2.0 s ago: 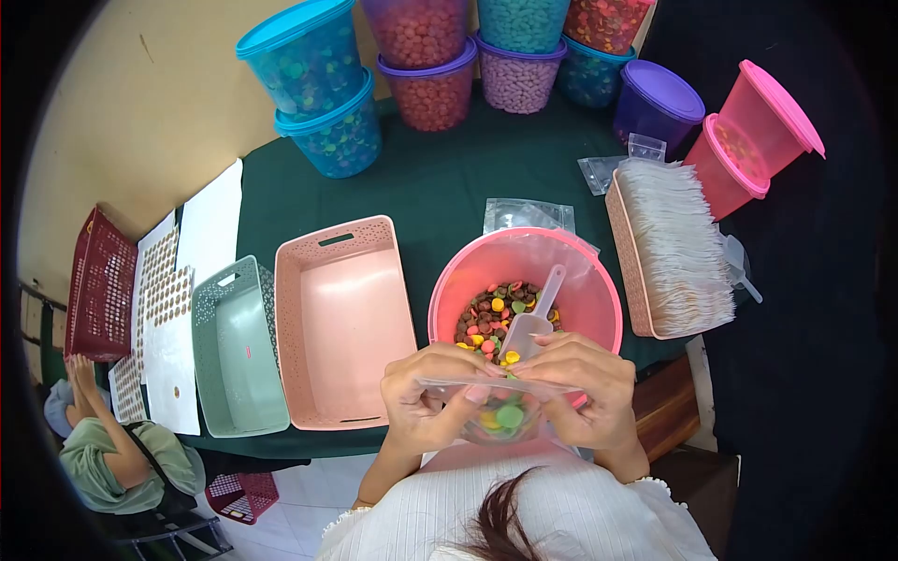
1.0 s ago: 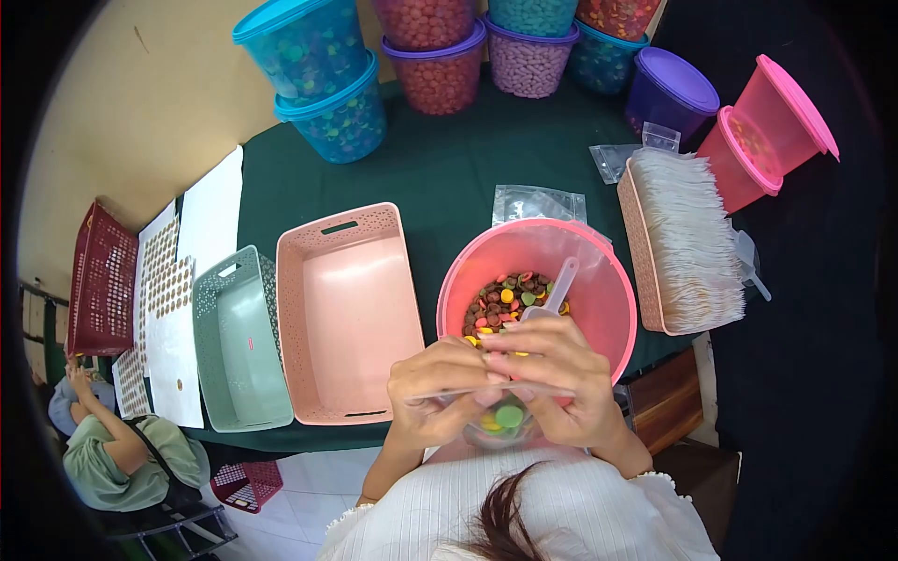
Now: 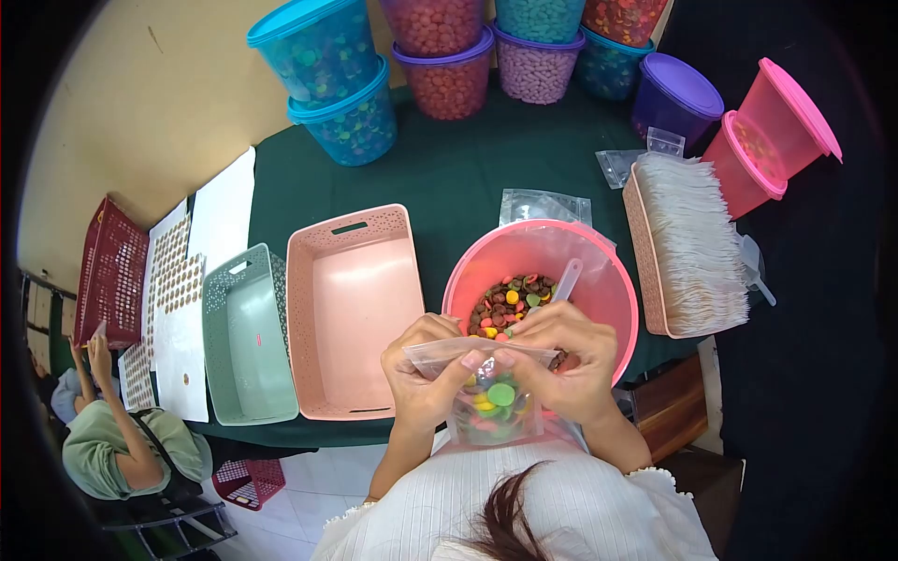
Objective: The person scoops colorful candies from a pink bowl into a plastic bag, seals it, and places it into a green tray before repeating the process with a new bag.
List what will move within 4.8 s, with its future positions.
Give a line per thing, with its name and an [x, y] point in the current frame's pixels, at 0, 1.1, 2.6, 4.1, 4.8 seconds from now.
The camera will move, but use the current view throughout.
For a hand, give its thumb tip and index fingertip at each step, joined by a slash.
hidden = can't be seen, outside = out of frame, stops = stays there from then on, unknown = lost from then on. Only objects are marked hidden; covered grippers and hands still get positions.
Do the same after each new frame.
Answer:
clear zip bag with candies: [492, 393] [517, 379] [273, 356] stops
clear zip bag: hidden hidden hidden [739, 219] [637, 210]
left hand: [476, 352]/[470, 353] [473, 348]/[486, 337] [392, 346]/[400, 335] [389, 360]/[395, 358] [398, 356]/[415, 328]
right hand: [506, 357]/[507, 344] [555, 333]/[545, 325] [721, 299]/[722, 299] [765, 215]/[761, 209] [685, 238]/[672, 228]

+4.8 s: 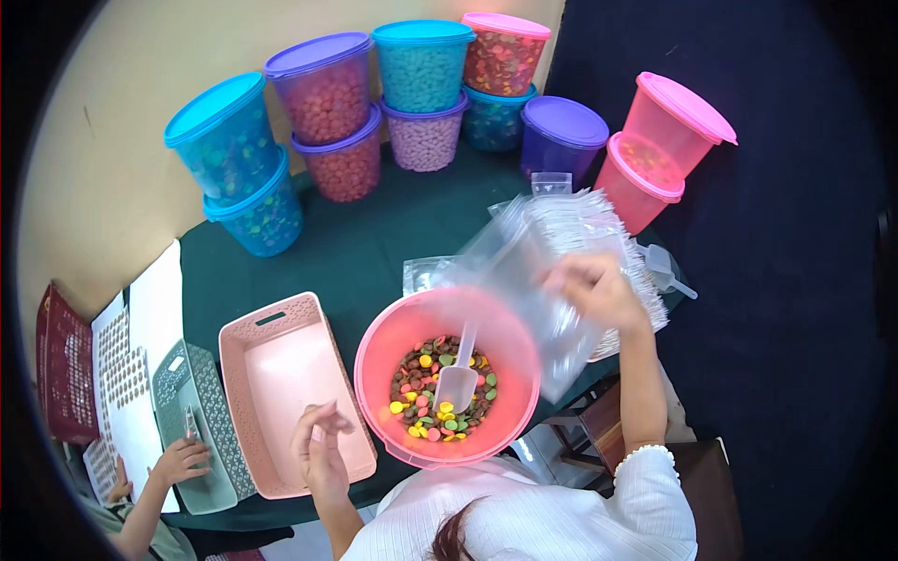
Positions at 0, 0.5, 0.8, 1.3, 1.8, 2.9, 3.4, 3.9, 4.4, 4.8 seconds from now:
clear zip bag: [502, 266] [412, 401] [384, 389] [414, 396] [454, 385] [424, 409] [404, 420] [407, 439] [384, 453] [360, 471]
clear zip bag: [561, 344] [599, 259] stops
translucent plastic scoop: [456, 381] [456, 381] [456, 381] [456, 381] [456, 381] [456, 381] [456, 381] [456, 381] [456, 381] [459, 400]
left hand: [318, 428]/[329, 403] [374, 445]/[373, 437] [400, 438]/[384, 450] [446, 475]/[429, 467] [396, 383]/[374, 348] [323, 406]/[337, 425] [303, 421]/[320, 430] [436, 476]/[353, 408] [411, 487]/[359, 409] [390, 511]/[349, 423]
right hand: [553, 280]/[540, 273] [462, 333]/[461, 313] [417, 457]/[427, 427] [463, 436]/[448, 414] [527, 419]/[519, 407] [491, 394]/[479, 380] [473, 391]/[457, 361] [454, 407]/[425, 385] [402, 424]/[383, 408] [484, 383]/[479, 374]

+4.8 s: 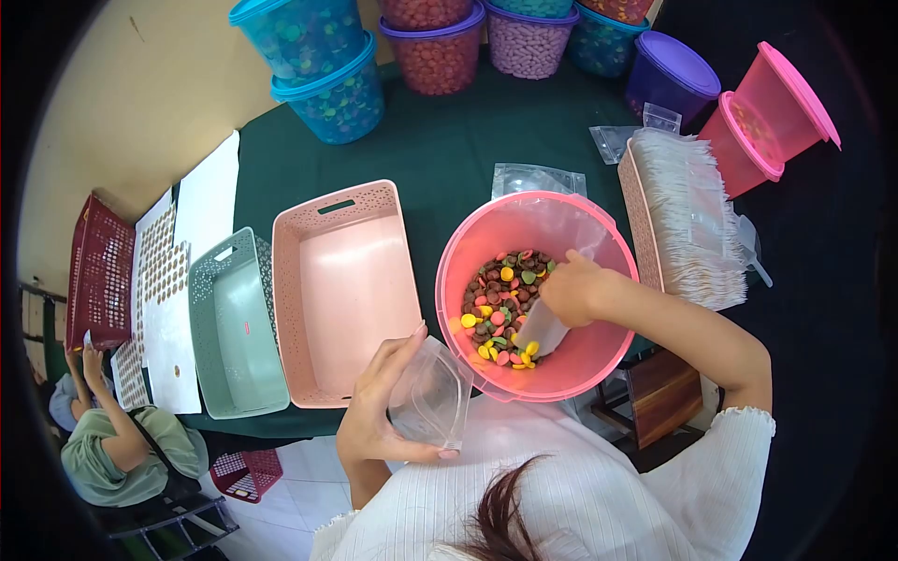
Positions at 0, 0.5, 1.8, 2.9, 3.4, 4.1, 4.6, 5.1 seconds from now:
clear zip bag: [428, 397] [455, 399] [355, 410] [539, 296] [507, 278] [505, 280] [492, 280] [502, 286]
translucent plastic scoop: [542, 325] [495, 269] [545, 292] [574, 266] hidden hidden [544, 341] [561, 332]
left hand: [452, 449]/[427, 335] [465, 458]/[465, 340] [324, 433]/[296, 300] [559, 336]/[525, 252] [536, 307]/[473, 229] [538, 315]/[468, 231] [520, 318]/[463, 230] [520, 319]/[472, 232]
right hand: [574, 312]/[568, 300] [511, 269]/[501, 257] [562, 271]/[569, 278] [627, 270]/[632, 255] [551, 281]/[546, 253] [547, 322]/[530, 317] [560, 319]/[540, 315] [564, 302]/[548, 305]

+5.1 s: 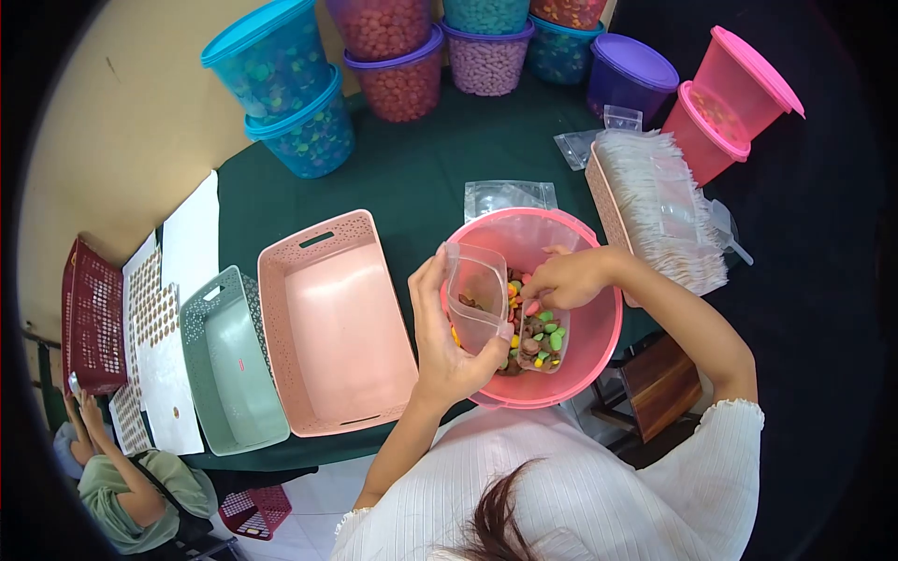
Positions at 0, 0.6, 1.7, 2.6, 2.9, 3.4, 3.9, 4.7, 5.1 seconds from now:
clear zip bag: [476, 297] [511, 306] [449, 327] [512, 459] [546, 524] outside outside outside [195, 520]
translucent plastic scoop: [543, 337] [551, 247] hidden hidden [534, 324] stops
left hand: [498, 327]/[442, 250] [542, 337]/[474, 256] [344, 329]/[431, 243] [509, 500]/[484, 374] [534, 514]/[526, 479] [526, 558]/[538, 538] outside outside [213, 527]/[204, 523]
right hand: [542, 307]/[527, 312] [579, 211]/[592, 203] [553, 280]/[525, 265] [541, 486]/[520, 373] [572, 521]/[560, 484] [574, 538]/[563, 531] outside outside [215, 525]/[209, 522]

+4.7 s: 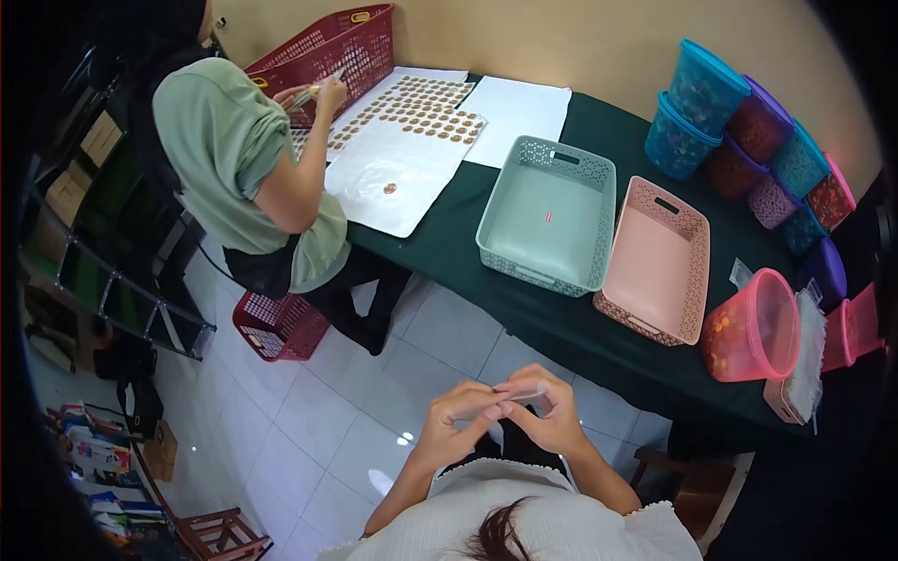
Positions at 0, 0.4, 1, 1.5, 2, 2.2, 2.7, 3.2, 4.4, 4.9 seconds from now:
clear zip bag: [502, 400] [526, 256] [561, 185] [604, 184] [604, 184] [604, 184] [604, 184] hidden hidden hidden
clear zip bag: [813, 355] [813, 355] [813, 355] [813, 355] [813, 355] [813, 355] [813, 355] [813, 355] [834, 299] [788, 299]
left hand: [498, 411]/[507, 399] [523, 283]/[521, 270] [537, 188]/[539, 185] [555, 208]/[567, 180] [622, 321]/[642, 312] [658, 405]/[674, 396] [726, 402]/[735, 391] [787, 320]/[787, 320] [798, 288]/[788, 293] [793, 257]/[798, 244]
right hand: [503, 405]/[501, 392] [533, 284]/[541, 274] [581, 201]/[579, 195] [639, 286]/[644, 281] [655, 379]/[660, 375] [677, 433]/[681, 430] [728, 463]/[729, 459] [774, 476]/[776, 473] [841, 329]/[840, 323] [793, 325]/[788, 319]

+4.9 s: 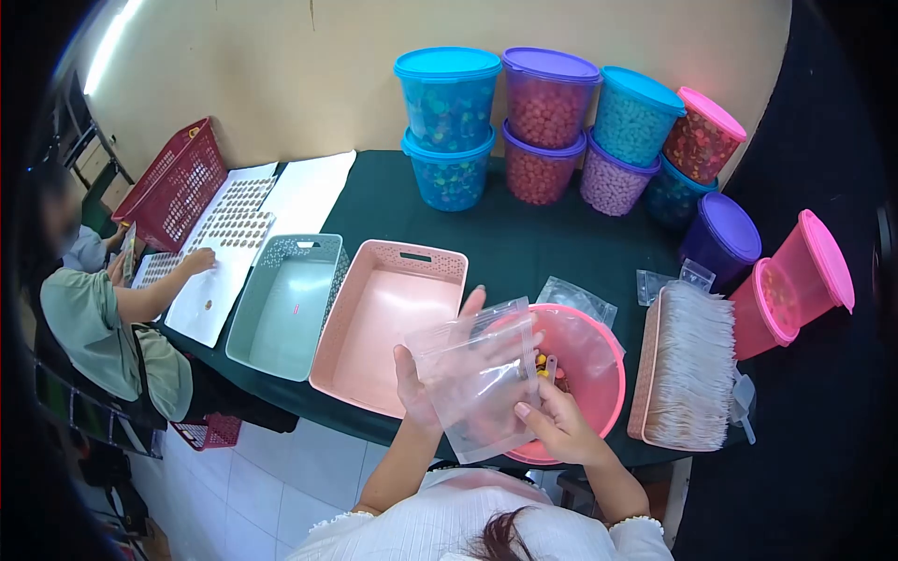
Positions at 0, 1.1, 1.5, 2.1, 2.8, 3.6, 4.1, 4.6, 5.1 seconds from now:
clear zip bag: [477, 379] [409, 336] [494, 326] [503, 330] [555, 337] [497, 334] [499, 334] [490, 341] [445, 369]
left hand: [389, 341]/[475, 290] [311, 302]/[418, 258] [504, 384]/[491, 273] [508, 378]/[506, 289] [475, 325]/[491, 305] [435, 312]/[434, 289] [426, 309]/[422, 301] [425, 319]/[426, 328] [436, 422]/[411, 296]
right hand: [519, 408]/[511, 398] [455, 414]/[459, 402] [556, 341]/[556, 325] [511, 376]/[501, 335] [567, 373]/[575, 356] [520, 377]/[525, 360] [522, 377]/[526, 358] [531, 384]/[533, 353] [493, 396]/[475, 380]

